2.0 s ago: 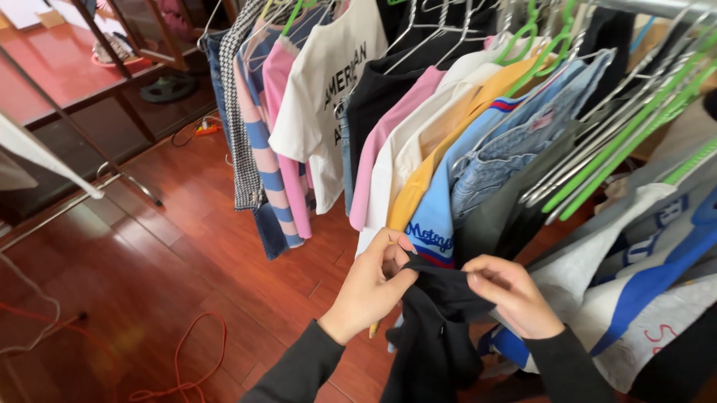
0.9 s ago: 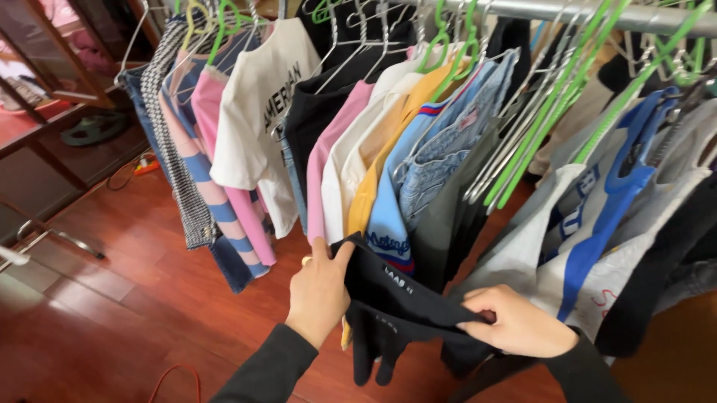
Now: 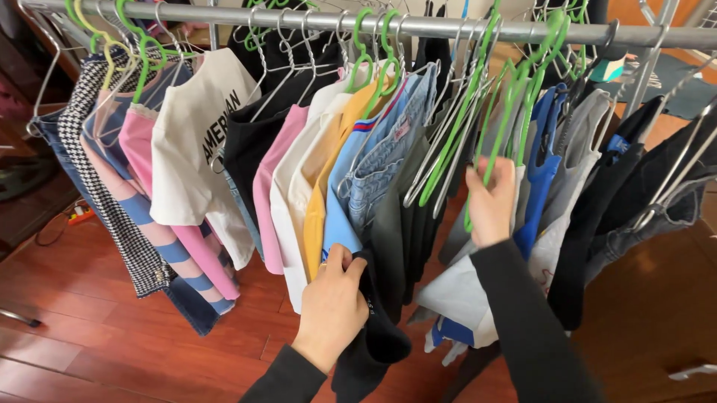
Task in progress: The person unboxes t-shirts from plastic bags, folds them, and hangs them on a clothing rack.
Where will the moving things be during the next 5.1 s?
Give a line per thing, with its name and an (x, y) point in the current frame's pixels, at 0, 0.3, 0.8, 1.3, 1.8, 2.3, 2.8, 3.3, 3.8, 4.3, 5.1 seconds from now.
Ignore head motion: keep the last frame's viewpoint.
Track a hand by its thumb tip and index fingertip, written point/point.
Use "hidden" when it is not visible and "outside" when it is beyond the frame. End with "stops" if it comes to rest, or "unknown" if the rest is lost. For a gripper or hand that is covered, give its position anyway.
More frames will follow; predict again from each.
black t-shirt: (372, 336) (373, 339) (323, 354) (253, 372) (177, 382) outside outside outside (364, 370) (478, 378) (534, 285)
green plastic hanger: (499, 134) (484, 243) (471, 341) (381, 302) (324, 325) (344, 318) (334, 310) (280, 319) (401, 306) (514, 340) (541, 198)
left hand: (345, 287)/(357, 274) (331, 304)/(341, 279) (286, 321)/(291, 298) (214, 348)/(218, 323) (259, 348)/(260, 324) (240, 349)/(213, 325) (207, 362)/(182, 367) (194, 374)/(170, 381) (279, 321)/(278, 324) (460, 286)/(455, 252) (481, 222)/(465, 195)
right hand: (472, 172)/(480, 168) (475, 286)/(481, 283) (553, 401)/(524, 379) (460, 346)/(442, 345) (367, 371)/(350, 367) (407, 363)/(376, 346) (350, 358)/(341, 359) (373, 313)/(369, 313) (431, 324)/(426, 324) (546, 377)/(531, 387) (535, 250)/(511, 237)

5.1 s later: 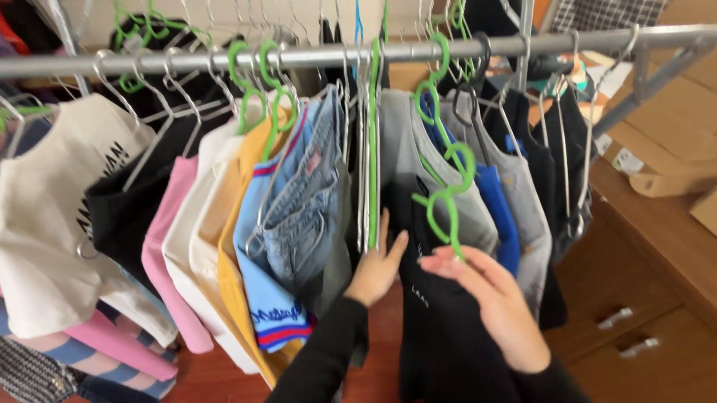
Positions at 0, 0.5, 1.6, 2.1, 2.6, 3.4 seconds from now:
black t-shirt: (443, 325) (422, 199) (437, 278) (437, 278) hidden hidden
green plastic hanger: (445, 213) (407, 93) (407, 125) (407, 125) hidden hidden
left hand: (405, 235)/(387, 209) (395, 238)/(384, 218) (436, 376)/(428, 361) (622, 393)/(619, 381) (695, 322)/(695, 317) outside
right hand: (452, 261)/(431, 251) (399, 131)/(386, 129) (432, 371)/(421, 357) outside outside outside

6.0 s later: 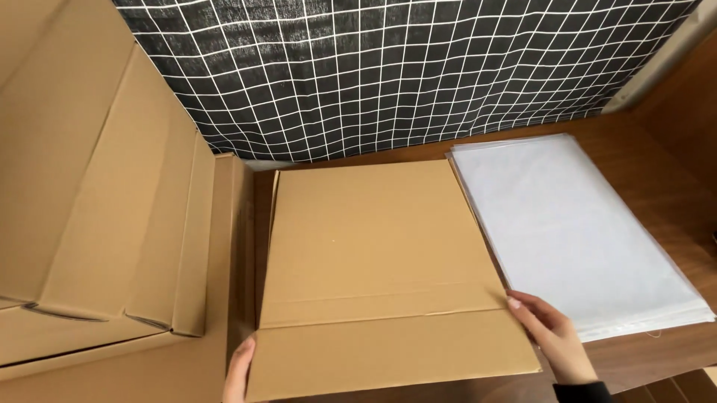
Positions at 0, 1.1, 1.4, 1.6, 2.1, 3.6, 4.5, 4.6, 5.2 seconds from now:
brown cardboard mailer box: (381, 274) (386, 235) (379, 216) (367, 217) (367, 220) (372, 248) (370, 239) (380, 238) (607, 273)
right hand: (512, 302)/(504, 297) (573, 227)/(557, 234) (589, 197)/(560, 199) (554, 180)/(535, 171) (552, 176)/(535, 163) (517, 275)/(499, 264) (490, 267)/(482, 268) (508, 275)/(499, 273) outside

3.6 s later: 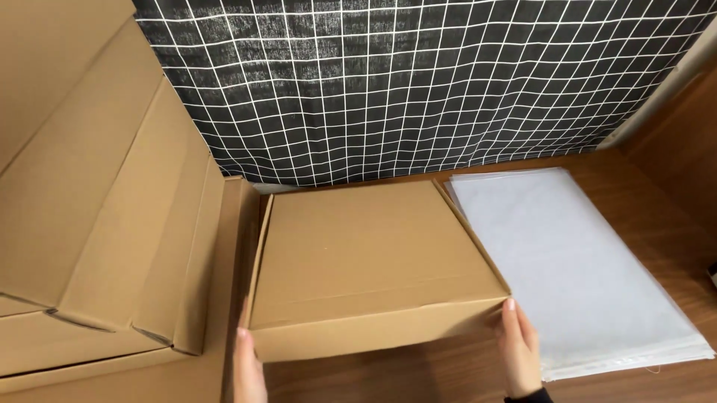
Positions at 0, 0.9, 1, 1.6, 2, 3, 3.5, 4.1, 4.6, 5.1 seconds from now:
brown cardboard mailer box: (370, 269) (369, 260) (380, 260) (609, 305) outside outside outside outside outside outside
left hand: (241, 331)/(249, 301) (264, 323)/(268, 319) (272, 325)/(274, 322) (427, 318)/(431, 296) outside outside outside outside outside outside/(715, 385)
right hand: (510, 302)/(494, 291) (484, 294)/(477, 294) (502, 302)/(493, 300) outside outside outside outside outside outside outside

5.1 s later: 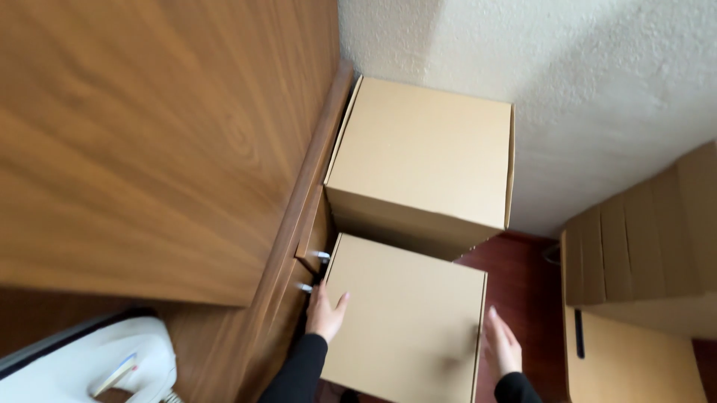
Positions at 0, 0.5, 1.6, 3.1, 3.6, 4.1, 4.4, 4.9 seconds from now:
brown cardboard mailer box: (403, 319) (396, 320) (410, 337) hidden hidden hidden hidden hidden
left hand: (346, 294)/(322, 280) (312, 346)/(293, 348) (313, 350)/(313, 362) unknown
right hand: (490, 312)/(489, 314) (468, 385)/(473, 391) (499, 386)/(492, 377) outside outside outside outside outside

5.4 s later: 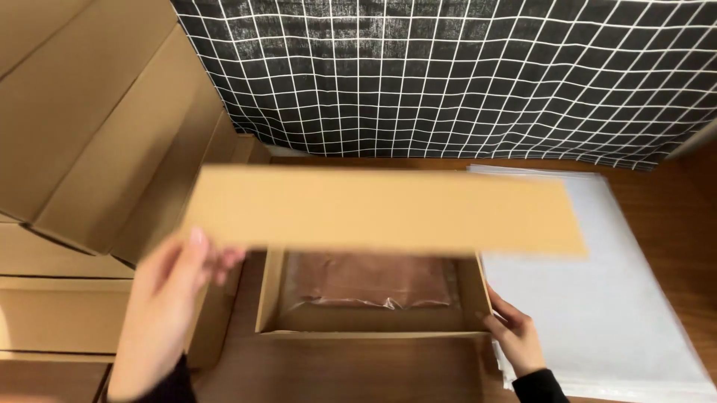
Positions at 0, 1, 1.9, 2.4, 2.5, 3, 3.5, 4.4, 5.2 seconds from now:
brown cardboard mailer box: (375, 252) (364, 235) (362, 245) (361, 240) (364, 238) (343, 242) stops
pinkish-brown t-shirt in clear plastic bag: (370, 280) (370, 280) (362, 267) (358, 259) (366, 250) (560, 248) (629, 350) (602, 302) (585, 279)
left hand: (201, 235)/(230, 251) (317, 279)/(292, 257) (321, 276)/(284, 254) (326, 253)/(322, 253) (336, 244)/(334, 240) (582, 294)/(582, 276) (556, 334)/(612, 357) (521, 242)/(528, 242) (509, 251)/(508, 254)
right hand: (482, 318)/(482, 286) (477, 342)/(487, 314) (474, 345)/(490, 317) (466, 340)/(480, 319) (474, 337)/(482, 319) (568, 290)/(499, 284) (641, 305)/(589, 289) (701, 307)/(670, 292) (670, 308)/(653, 284)

